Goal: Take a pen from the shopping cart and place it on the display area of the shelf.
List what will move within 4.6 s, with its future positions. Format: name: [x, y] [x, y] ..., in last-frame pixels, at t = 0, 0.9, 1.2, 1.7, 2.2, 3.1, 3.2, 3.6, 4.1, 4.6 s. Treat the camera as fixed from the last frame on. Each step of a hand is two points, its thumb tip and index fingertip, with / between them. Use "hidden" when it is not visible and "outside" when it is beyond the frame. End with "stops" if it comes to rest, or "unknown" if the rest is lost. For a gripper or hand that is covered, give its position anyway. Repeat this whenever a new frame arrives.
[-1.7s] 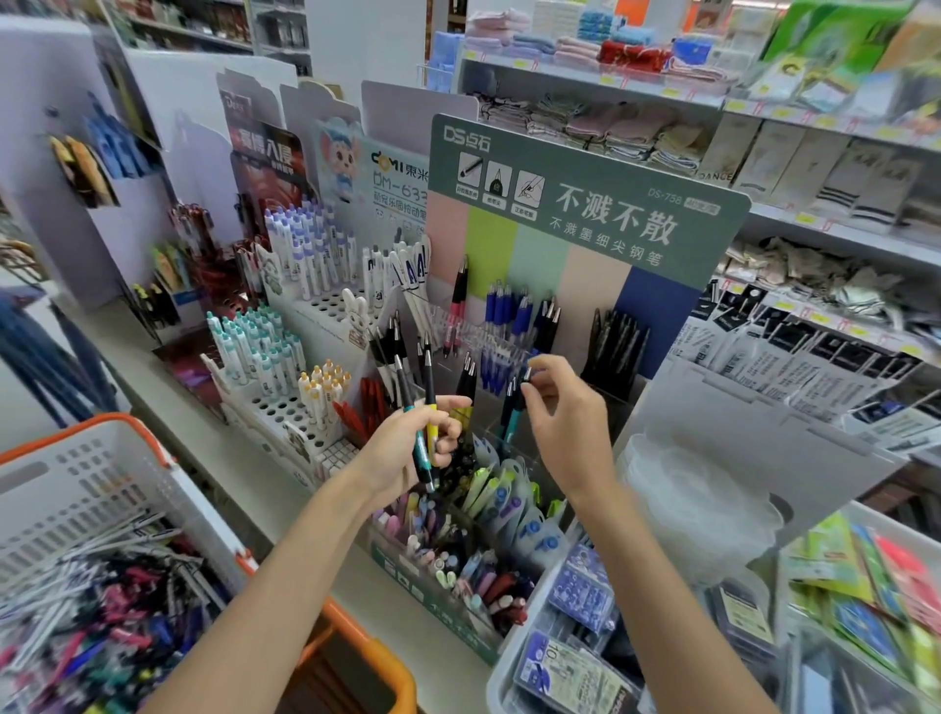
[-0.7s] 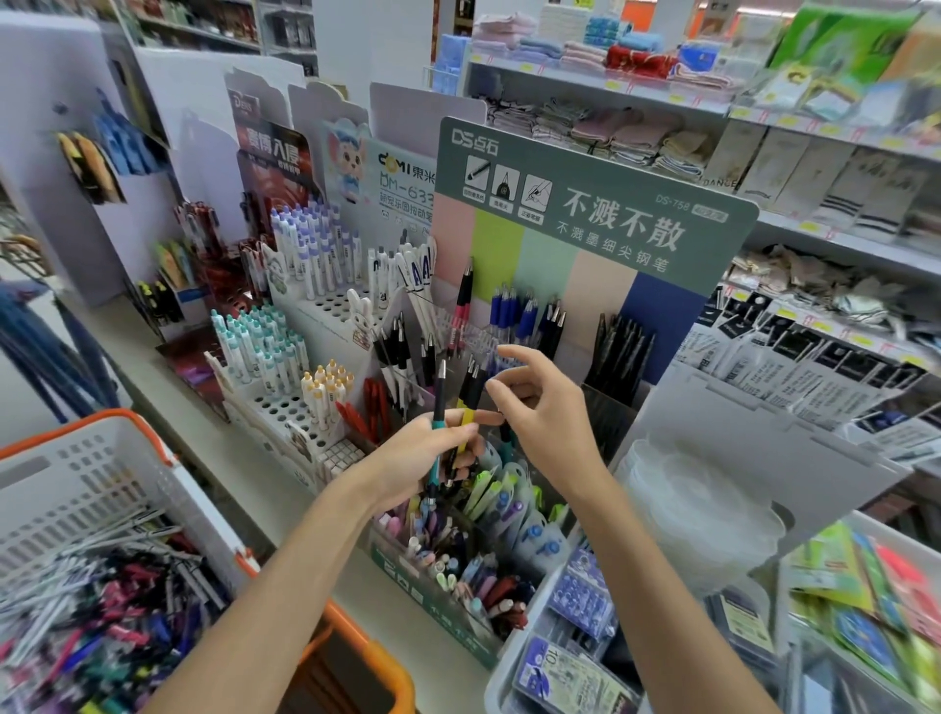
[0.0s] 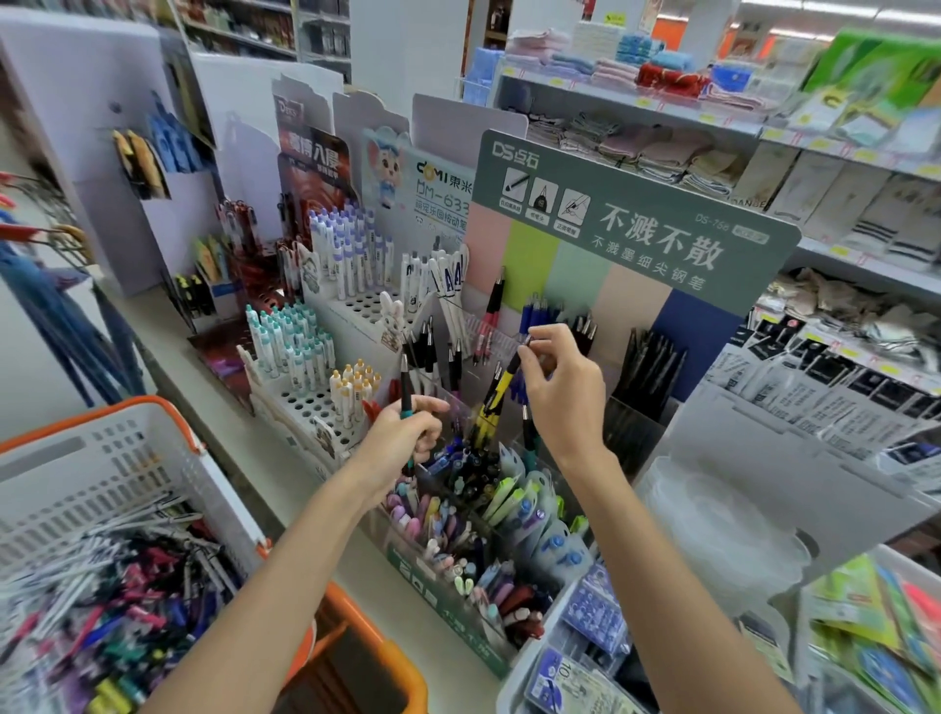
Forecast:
teal pen with black grip: [407, 409] [476, 402] [532, 402] [538, 423] hidden hidden hidden hidden hidden hidden
left hand: [432, 427]/[447, 415] [484, 413]/[497, 426] [512, 416]/[515, 380] [444, 407]/[453, 382] [411, 415]/[427, 403] outside/[90, 713] outside [109, 671]/outside [161, 655]/[72, 705] [163, 704]/outside
right hand: [524, 348]/[532, 338] [522, 360]/[524, 332] [563, 355]/[575, 333] [550, 407]/[548, 398] [539, 391]/[532, 369] [227, 614]/[212, 620] [231, 618]/[213, 622] [232, 644]/[218, 644] stops

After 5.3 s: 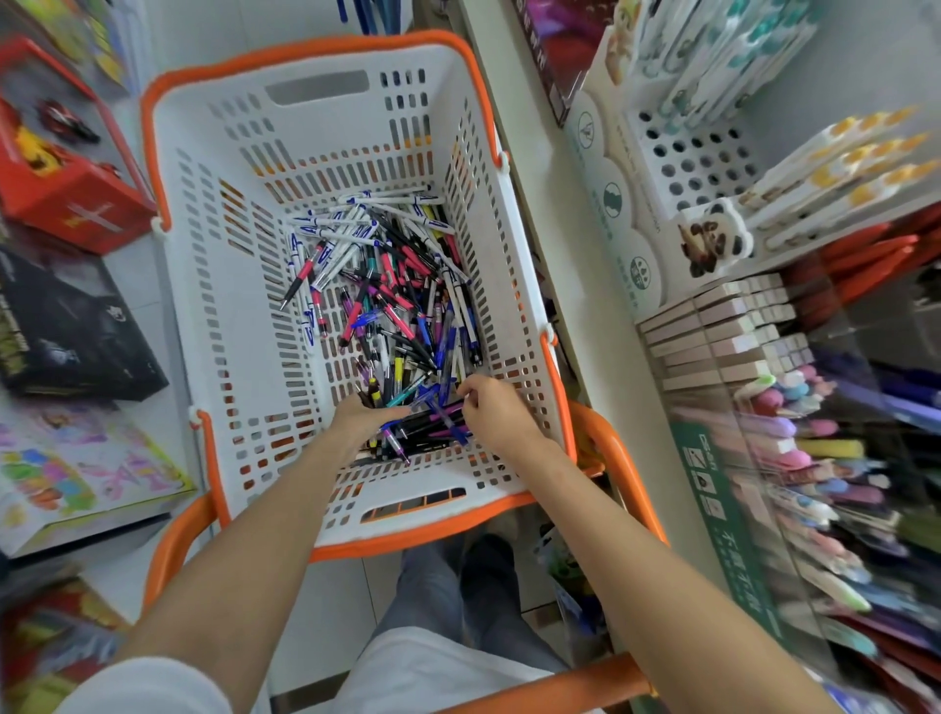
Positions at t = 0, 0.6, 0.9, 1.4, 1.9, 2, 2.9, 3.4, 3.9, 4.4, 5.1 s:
bunch of coloured pens: [376, 400] [379, 389] [351, 337] [376, 277] [391, 344] [393, 346] [393, 378] [389, 344] [319, 313] [286, 301] [293, 403]
teal pen with black grip: hidden hidden [357, 304] [394, 258] [367, 310] [367, 314] [326, 349] [350, 296] [267, 282] [227, 274] [239, 360]
yellow pen with black grip: hidden hidden hidden hidden hidden hidden [409, 360] [415, 322] [395, 150] [303, 255] [339, 414]
blue pen: hidden hidden hidden hidden hidden hidden [467, 345] [439, 354] [403, 201] hidden hidden
left hand: [411, 408]/[360, 401] [412, 396]/[402, 407] [397, 344]/[391, 336] [434, 304]/[432, 293] [442, 374]/[458, 339] [439, 377]/[462, 342] [446, 428]/[477, 347] [429, 375]/[458, 334] [363, 295]/[374, 257] [307, 243]/[339, 235] [356, 436]/[394, 368]
right hand: [474, 399]/[461, 396] [474, 398]/[460, 397] [464, 364]/[451, 370] [485, 295]/[414, 300] [406, 264]/[402, 261] [407, 270]/[404, 258] [433, 276]/[418, 242] [422, 294]/[429, 260] [448, 148]/[442, 128] [340, 288]/[321, 264] [298, 288]/[276, 259]

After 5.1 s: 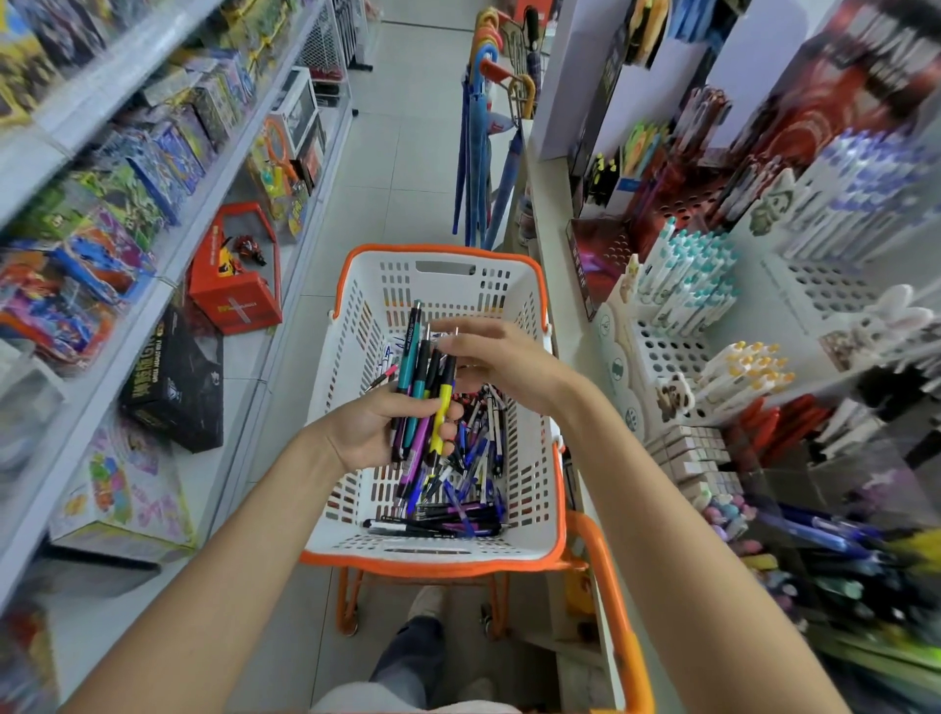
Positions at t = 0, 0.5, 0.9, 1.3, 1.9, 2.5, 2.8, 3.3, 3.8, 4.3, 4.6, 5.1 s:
bunch of coloured pens: [422, 397] [439, 413] [436, 384] [466, 365] [679, 422] outside outside outside outside [879, 479] [860, 473] [873, 485]
teal pen with black grip: [407, 368] [453, 335] [468, 333] [493, 369] [721, 425] outside outside hidden hidden hidden hidden hidden
yellow pen with black grip: [441, 411] [459, 415] [455, 365] [531, 380] [708, 413] outside outside outside outside outside outside outside
blue pen: hidden hidden hidden hidden [688, 383] outside outside outside outside [925, 467] [908, 460] [915, 499]
purple pen with black grip: hidden hidden hidden hidden hidden outside outside outside outside [918, 501] [896, 493] [907, 504]
teal pen with black grip: hidden hidden hidden hidden hidden outside outside [931, 523] outside [869, 478] [851, 475] [855, 484]
purple pen with black grip: hidden hidden hidden hidden hidden outside [920, 506] [907, 513] outside [848, 474] [829, 469] [836, 479]
left hand: [453, 415]/[471, 402] [470, 422]/[489, 409] [455, 372]/[470, 367] [484, 344]/[489, 346] [723, 452]/[740, 442] outside outside outside outside [916, 529]/outside [890, 522]/[920, 508] [905, 536]/[918, 524]
right hand: [438, 349]/[426, 336] [463, 308]/[471, 325] [492, 334]/[489, 325] [554, 345]/[543, 336] [787, 428]/[771, 420] outside outside outside outside outside outside outside

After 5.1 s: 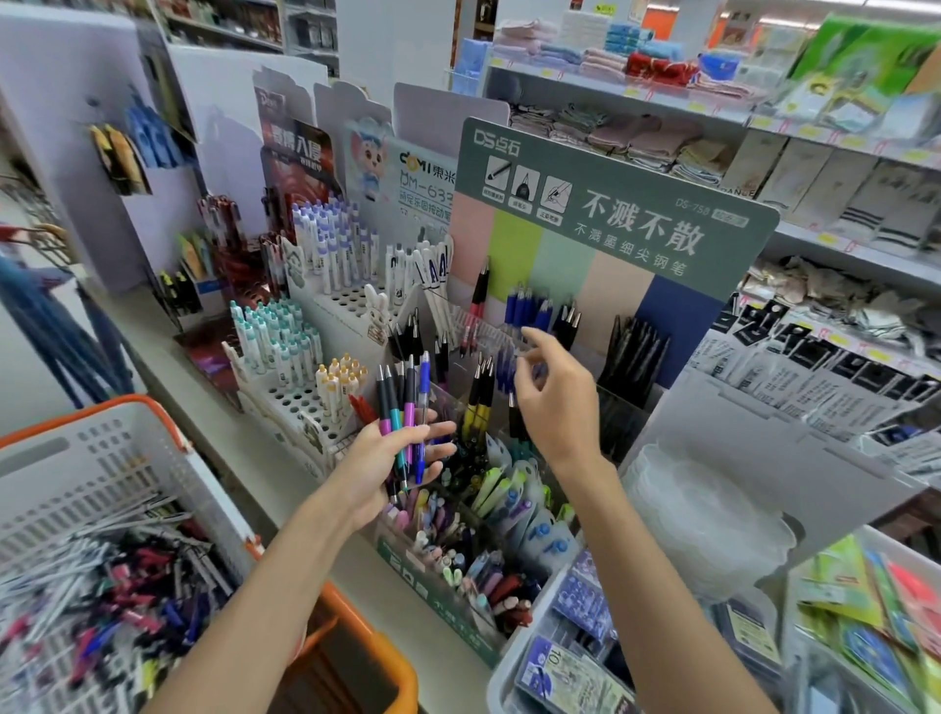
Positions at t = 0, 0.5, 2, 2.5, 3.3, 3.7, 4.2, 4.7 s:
bunch of coloured pens: [403, 412] [462, 409] [454, 402] [457, 426] [384, 416] [383, 412] [423, 411] [414, 407]
blue pen: [423, 405] [491, 405] hidden hidden hidden hidden hidden hidden
purple pen with black grip: [410, 412] [476, 407] [475, 397] [483, 416] [444, 365] [438, 369] hidden hidden
yellow pen with black grip: hidden [465, 412] [462, 405] [467, 426] [391, 412] [398, 398] [446, 398] [512, 376]
teal pen with black grip: [396, 418] [457, 412] [451, 407] [456, 427] [384, 417] [384, 411] [429, 409] [419, 405]
purple pen with black grip: [385, 423] [444, 414] [438, 410] [442, 430] [378, 424] [373, 416] [418, 414] [408, 410]
left hand: [429, 429]/[438, 417] [489, 425]/[502, 416] [479, 410]/[497, 398] [483, 437]/[500, 431] [395, 426]/[415, 406] [400, 408]/[414, 404] [444, 408]/[457, 404] [429, 406]/[447, 398]
right hand: [521, 361]/[526, 322] [500, 372]/[506, 332] [541, 346]/[537, 321] [496, 386]/[499, 359] [448, 339]/[457, 326] [464, 331]/[454, 317] [472, 349]/[473, 322] [543, 340]/[550, 319]

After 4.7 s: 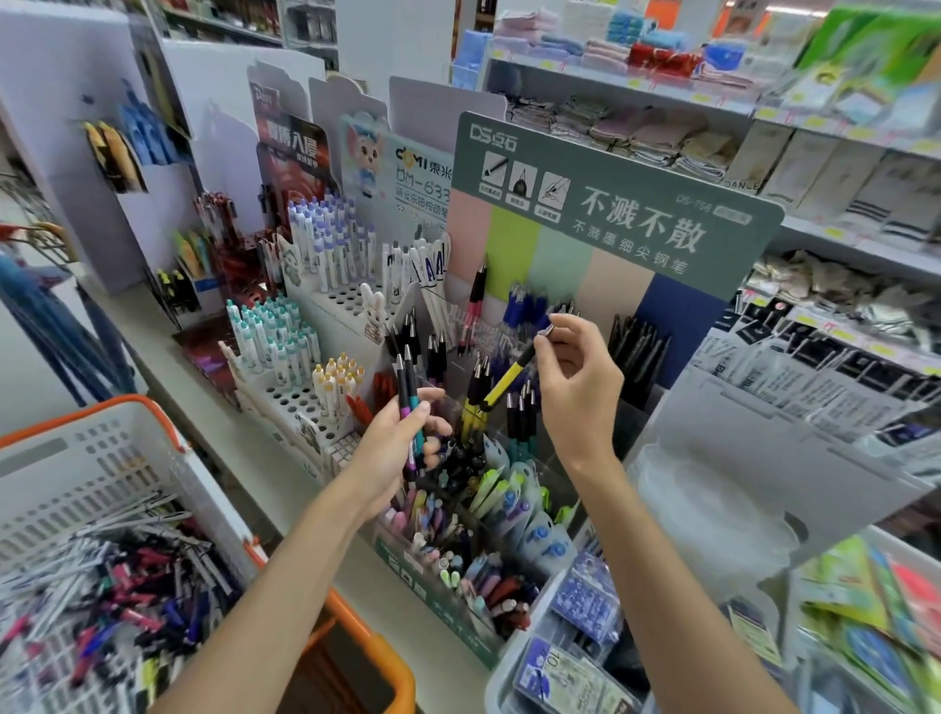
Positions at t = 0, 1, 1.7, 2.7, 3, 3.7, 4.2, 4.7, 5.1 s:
bunch of coloured pens: [410, 408] [421, 427] hidden hidden hidden hidden hidden hidden hidden
yellow pen with black grip: [509, 377] [480, 408] hidden hidden hidden hidden hidden hidden hidden
teal pen with black grip: [415, 406] [432, 416] [548, 389] [532, 420] hidden hidden hidden hidden hidden
purple pen with black grip: [404, 411] [412, 425] [416, 393] [456, 412] [461, 406] [435, 369] [433, 376] hidden hidden
left hand: [425, 407]/[444, 399] [429, 420]/[448, 408] [428, 396]/[444, 375] [455, 416]/[455, 397] [472, 403]/[465, 385] [348, 400]/[358, 385] [330, 417]/[343, 403] [104, 639]/[128, 617] outside
right hand: [540, 340]/[548, 318] [524, 354]/[518, 334] [568, 353]/[579, 337] [555, 375]/[548, 351] [475, 361]/[472, 343] [443, 331]/[444, 334] [443, 314]/[431, 302] [231, 531]/[216, 534] [228, 625]/[210, 632]

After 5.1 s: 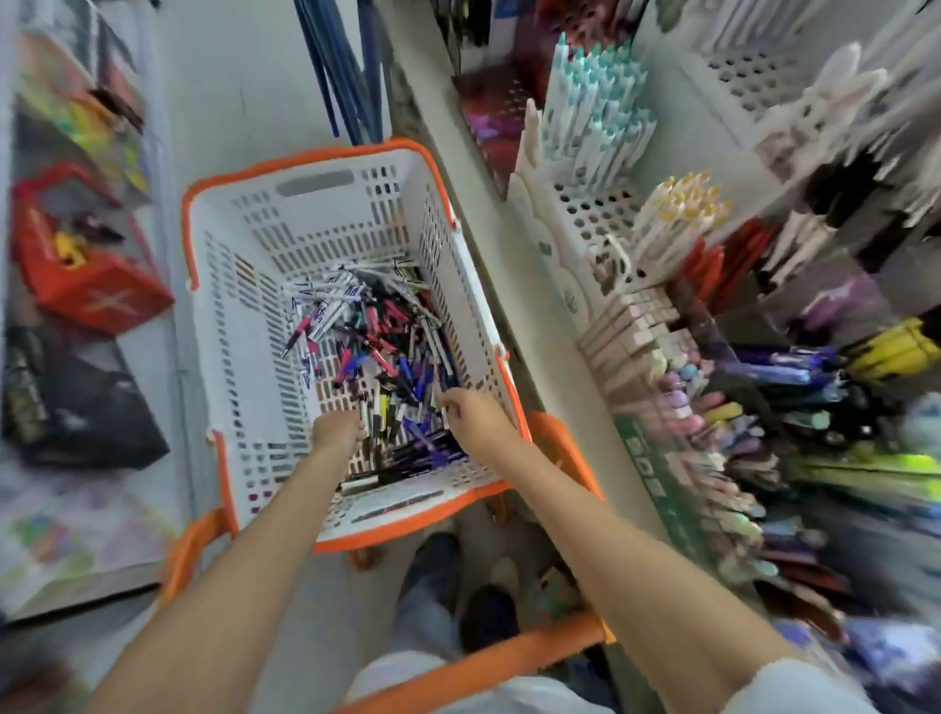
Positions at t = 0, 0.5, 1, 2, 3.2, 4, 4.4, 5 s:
bunch of white and black pens: hidden hidden [381, 398] [318, 373] [356, 360] [346, 356] [338, 357] [290, 341]
left hand: [352, 421]/[356, 423] [403, 416]/[343, 410] [405, 417]/[374, 419] [348, 379]/[351, 382] [361, 374]/[387, 367] [360, 377]/[381, 367] [360, 383]/[373, 377] [309, 322]/[337, 322]
right hand: [463, 413]/[444, 409] [464, 428]/[447, 431] [462, 431]/[448, 436] [443, 403]/[433, 409] [342, 337]/[358, 359] [345, 337]/[369, 344] [357, 321]/[378, 325] [348, 344]/[334, 333]

